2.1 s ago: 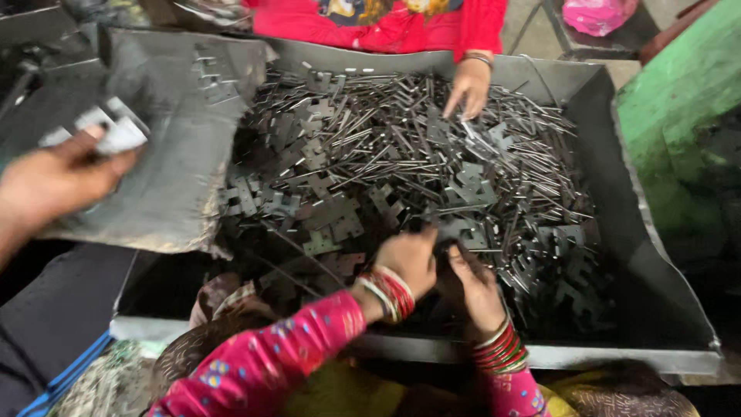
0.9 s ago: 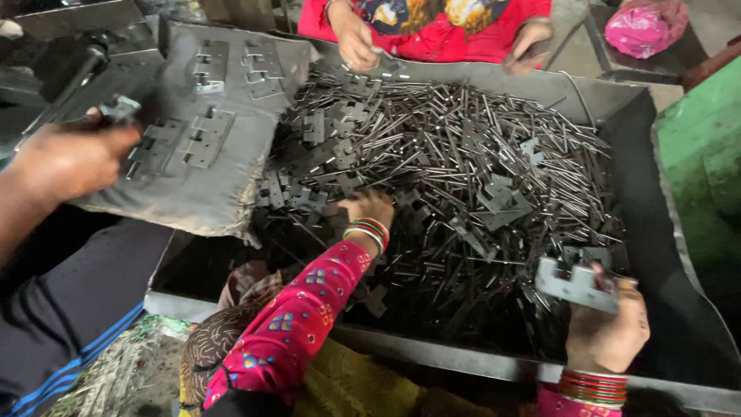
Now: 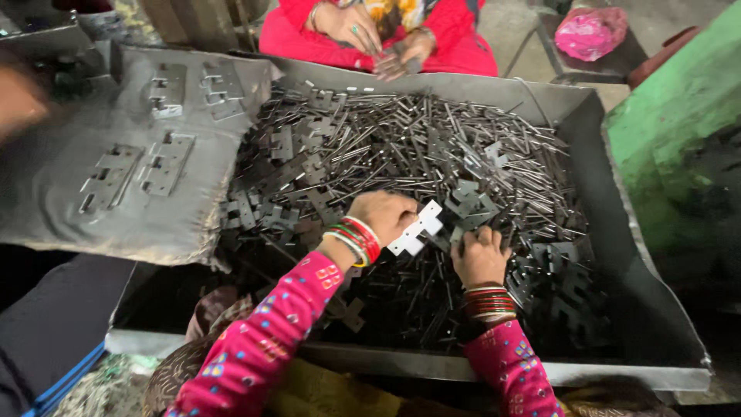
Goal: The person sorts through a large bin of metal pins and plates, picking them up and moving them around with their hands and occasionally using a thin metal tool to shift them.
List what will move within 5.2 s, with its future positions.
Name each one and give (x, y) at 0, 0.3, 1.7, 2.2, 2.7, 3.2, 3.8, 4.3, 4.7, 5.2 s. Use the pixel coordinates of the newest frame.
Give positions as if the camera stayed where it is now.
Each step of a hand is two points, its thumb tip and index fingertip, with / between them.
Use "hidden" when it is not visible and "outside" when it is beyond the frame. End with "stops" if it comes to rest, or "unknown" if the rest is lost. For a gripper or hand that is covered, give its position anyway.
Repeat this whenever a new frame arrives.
notched steel hinge plate: (459, 235) (467, 235) (430, 178) (289, 174) (164, 170) stops
notched steel hinge plate: (415, 228) (443, 231) (421, 173) (273, 170) (146, 167) stops
notched steel hinge plate: hidden hidden hidden (547, 250) (545, 256) (511, 278) (543, 296) (461, 285) (460, 245) (464, 255)
notched steel hinge plate: hidden hidden hidden hidden hidden hidden (395, 203) (453, 280) (453, 248) (459, 251)
left hand: (416, 222)/(409, 219) (427, 227)/(426, 219) (409, 194)/(414, 173) (162, 132)/(165, 137) (360, 209)/(358, 207) (359, 231)/(357, 227) (390, 182)/(388, 173) (452, 301)/(450, 272) (440, 255)/(445, 234) (445, 265)/(454, 246)
right hand: (457, 247)/(468, 242) (461, 250)/(473, 239) (508, 284)/(523, 270) (543, 275)/(551, 266) (566, 278)/(575, 271) (493, 278)/(494, 272) (527, 283)/(524, 279) (477, 279)/(459, 273) (474, 313)/(499, 273) (516, 302)/(534, 273)

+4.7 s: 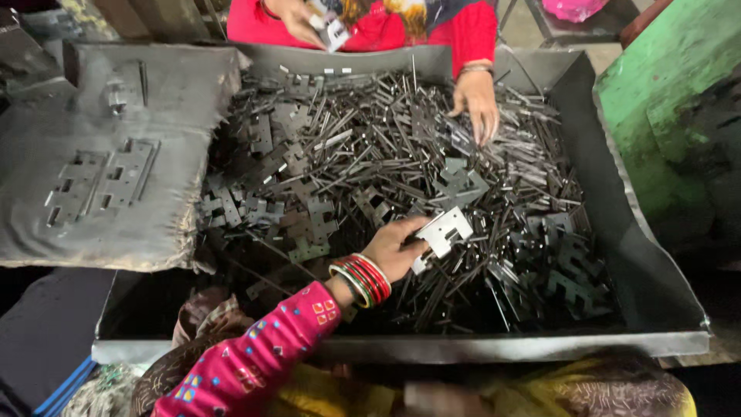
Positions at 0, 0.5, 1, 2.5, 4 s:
notched steel hinge plate: (446, 232) (454, 240) (460, 247) (363, 152) (100, 175)
notched steel hinge plate: (438, 235) (447, 237) (453, 245) (353, 151) (84, 173)
left hand: (425, 243)/(430, 221) (431, 252)/(439, 233) (434, 258)/(443, 240) (358, 172)/(363, 155) (293, 160)/(292, 152)
right hand: (455, 303)/(481, 261) (498, 289)/(517, 258) (467, 263)/(480, 242) (409, 218)/(419, 221) (427, 255)/(444, 248)

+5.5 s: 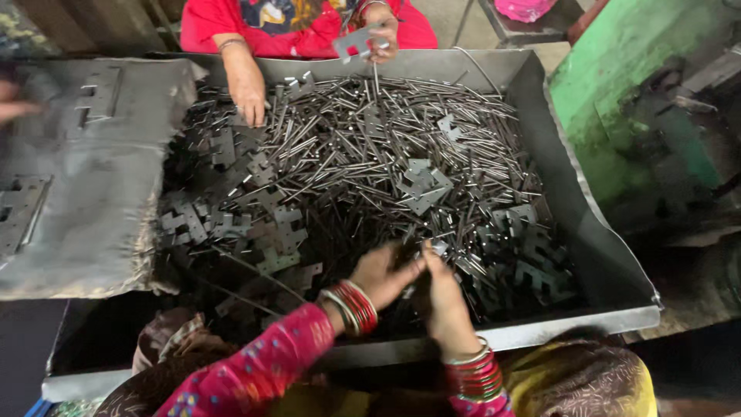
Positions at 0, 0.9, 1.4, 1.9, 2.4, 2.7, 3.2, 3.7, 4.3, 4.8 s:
steel hinge with pin: (424, 255) (16, 179) outside outside outside outside hidden hidden hidden hidden
notched steel hinge plate: hidden hidden (434, 252) (509, 274) (398, 264) (443, 261) (440, 280) (375, 215) (216, 208) (68, 201)
notched steel hinge plate: hidden hidden hidden hidden (286, 222) (304, 210) (400, 251) (371, 211) (206, 206) (55, 201)
notched steel hinge plate: hidden hidden hidden hidden hidden hidden hidden hidden (471, 258) (454, 255)
left hand: (406, 259)/(402, 241) (45, 184)/(54, 186) (286, 208)/(276, 205) (294, 236)/(293, 238) (297, 236)/(287, 236) (304, 207)/(291, 213) (412, 275)/(400, 248) (363, 231)/(363, 210) (45, 175)/(48, 173) (290, 207)/(289, 207)
right hand: (429, 249)/(412, 248) (452, 264)/(466, 257) (443, 254)/(446, 251) (517, 255)/(500, 252) (405, 273)/(412, 264) (427, 263)/(432, 256) (439, 264)/(418, 259) (467, 279)/(485, 274) (483, 261)/(485, 264) (496, 267)/(497, 249)

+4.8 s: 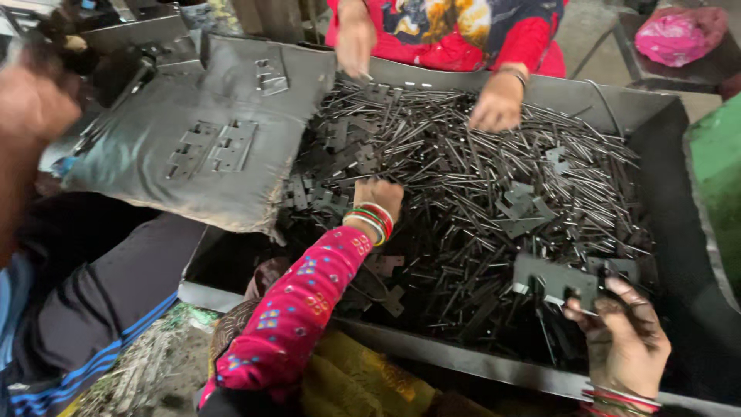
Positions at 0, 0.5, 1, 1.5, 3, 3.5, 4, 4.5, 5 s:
notched steel hinge plate: (556, 281) (561, 283) (438, 265) (453, 263) (503, 257) (503, 244) (404, 139) (225, 153) (225, 153)
notched steel hinge plate: hidden hidden (435, 175) (494, 194) (503, 252) (497, 240) (394, 138) (212, 149) (212, 149)
left hand: (393, 195)/(391, 195) (370, 197)/(363, 182) (420, 176)/(416, 176) (468, 186)/(472, 185) (479, 272)/(482, 256) (478, 260)/(486, 248) (378, 164)/(380, 153) (297, 126)/(280, 116) (394, 248)/(393, 235)
right hand: (605, 307)/(610, 289) (560, 292)/(555, 276) (447, 281)/(450, 263) (453, 283)/(455, 263) (552, 331)/(573, 315) (579, 319)/(589, 300) (559, 331)/(582, 309) (556, 329)/(580, 315) (601, 301)/(614, 287)

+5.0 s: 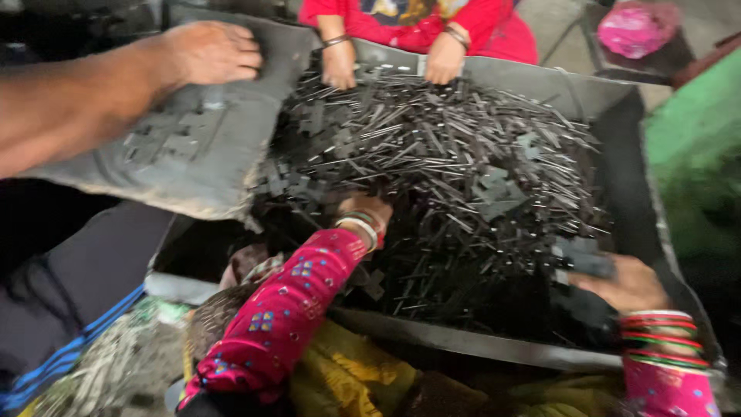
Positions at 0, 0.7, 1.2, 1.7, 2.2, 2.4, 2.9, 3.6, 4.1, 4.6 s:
notched steel hinge plate: hidden hidden hidden (441, 223) (442, 195) (443, 210) (467, 239) (475, 244) (345, 190) (204, 130)
notched steel hinge plate: hidden hidden hidden hidden (510, 290) (559, 255) (523, 275) (481, 269) (358, 207) (218, 136)
thin steel pin: hidden hidden hidden hidden (443, 242) (438, 250) (470, 282) hidden hidden hidden
left hand: (377, 234)/(376, 222) (366, 233)/(361, 227) (427, 223)/(429, 216) (428, 226)/(430, 218) (441, 207)/(446, 195) (442, 217)/(444, 202) (468, 247)/(470, 233) (463, 258)/(457, 250) (223, 104)/(224, 108) (386, 210)/(378, 200)
right hand: (572, 282)/(584, 268) (468, 276)/(487, 264) (480, 273)/(496, 258) (471, 273)/(494, 258) (505, 275)/(508, 268) (585, 278)/(586, 276) (501, 277)/(491, 263) (492, 269)/(472, 257) (486, 273)/(517, 261) (514, 272)/(532, 264)

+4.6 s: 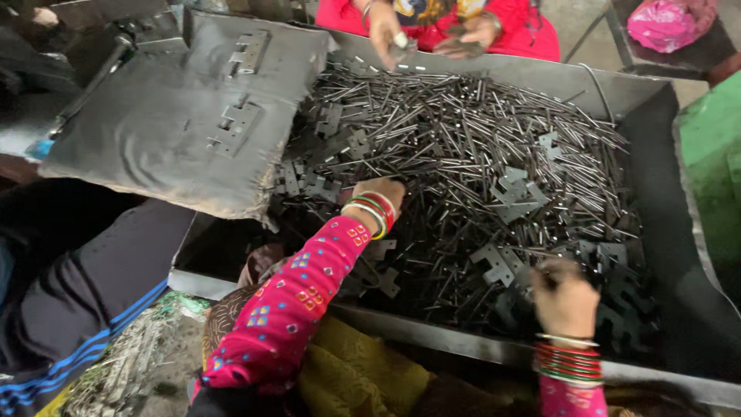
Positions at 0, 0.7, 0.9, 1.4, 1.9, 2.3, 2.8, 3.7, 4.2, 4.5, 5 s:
notched steel hinge plate: hidden hidden hidden hidden (450, 187) (480, 219) (506, 246) (308, 167) (212, 129) stops
notched steel hinge plate: hidden (520, 237) (473, 232) (494, 241) (561, 283) (547, 272) (512, 262) (318, 175) (226, 134) stops
left hand: (401, 206)/(393, 195) (396, 233)/(392, 226) (408, 246)/(399, 232) (402, 229)/(398, 221) (441, 190)/(443, 169) (472, 217)/(477, 208) (491, 271)/(487, 250) (266, 98)/(268, 92) (411, 181)/(403, 165) (396, 260)/(398, 247) (399, 235)/(398, 232)
right hand: (531, 271)/(550, 263) (507, 251)/(499, 237) (474, 242)/(478, 235) (486, 244)/(496, 238) (562, 263)/(546, 249) (531, 261)/(523, 248) (530, 257)/(506, 252) (506, 281)/(521, 273) (484, 292)/(507, 278) (483, 293)/(502, 279) (462, 302)/(474, 285)

